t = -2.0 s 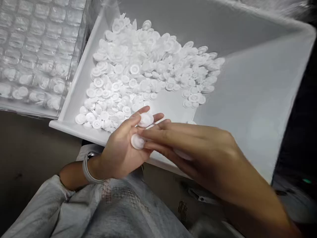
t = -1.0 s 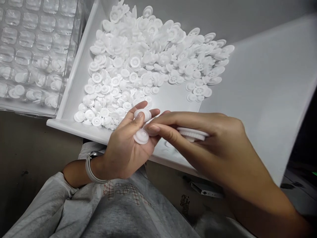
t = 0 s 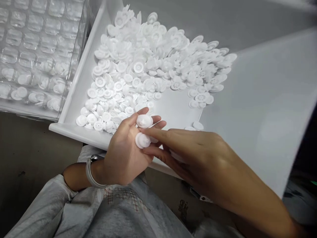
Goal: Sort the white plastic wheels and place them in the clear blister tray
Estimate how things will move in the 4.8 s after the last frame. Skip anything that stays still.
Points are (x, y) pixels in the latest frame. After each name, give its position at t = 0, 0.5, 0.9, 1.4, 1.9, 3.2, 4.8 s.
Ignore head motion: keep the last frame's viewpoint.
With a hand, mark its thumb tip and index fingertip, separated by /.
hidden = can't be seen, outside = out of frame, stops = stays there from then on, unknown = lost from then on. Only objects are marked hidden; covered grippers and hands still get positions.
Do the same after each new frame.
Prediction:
small bunch of white plastic wheels: (146, 123) (148, 127) (148, 127) (148, 128) (154, 131) (162, 137) (157, 134)
left hand: (137, 110)/(148, 110) (136, 110)/(145, 107) (134, 113)/(151, 118) (136, 113)/(158, 115) (142, 115)/(159, 113) (159, 132)/(173, 124) (157, 122)/(154, 121)

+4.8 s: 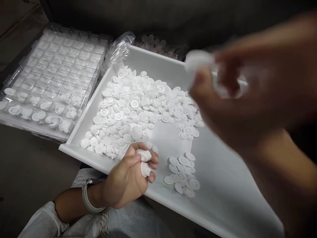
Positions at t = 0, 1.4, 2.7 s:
small bunch of white plastic wheels: (145, 162) (140, 158) (157, 192)
left hand: (144, 152)/(143, 151) (134, 144)/(140, 143) (149, 169)/(142, 137)

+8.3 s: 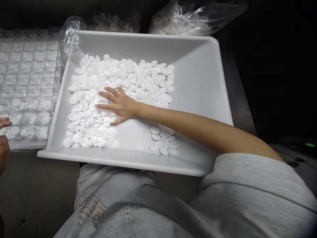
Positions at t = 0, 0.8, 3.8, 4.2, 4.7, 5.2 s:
large handful of white plastic wheels: (113, 104) (101, 102) (64, 127) (75, 121) (78, 121) (77, 120)
right hand: (109, 126)/(95, 106) (96, 108)/(94, 97) (68, 118)/(53, 94) (75, 115)/(48, 69) (69, 109)/(48, 80) (71, 104)/(58, 77)

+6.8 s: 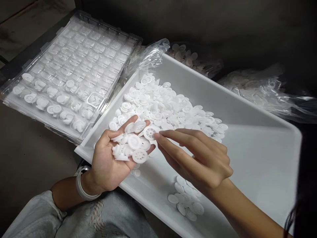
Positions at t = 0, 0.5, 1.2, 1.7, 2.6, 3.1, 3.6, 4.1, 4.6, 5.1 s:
right hand: (161, 137)/(152, 143) (163, 140)/(156, 143) (149, 150)/(145, 146) (153, 153)/(145, 151) (159, 157)/(154, 155) (149, 172)/(145, 172) (151, 154)/(142, 149) (153, 153)/(144, 153) (153, 154)/(143, 152) (143, 136)/(136, 128)

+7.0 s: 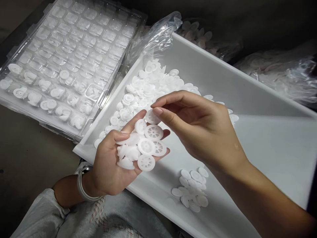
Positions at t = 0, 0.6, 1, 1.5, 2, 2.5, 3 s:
large handful of white plastic wheels: (142, 143) (144, 146) (144, 144) (146, 144) (145, 144) (141, 140) (136, 138)
left hand: (132, 129)/(146, 111) (133, 131)/(148, 113) (135, 130)/(148, 112) (136, 130)/(150, 110) (135, 131)/(151, 109) (130, 129)/(144, 108) (126, 131)/(137, 106)
right hand: (151, 108)/(153, 111) (166, 106)/(168, 110) (160, 108)/(149, 113) (162, 110)/(153, 110) (154, 111)/(146, 116) (158, 132)/(157, 101) (150, 164)/(147, 168)

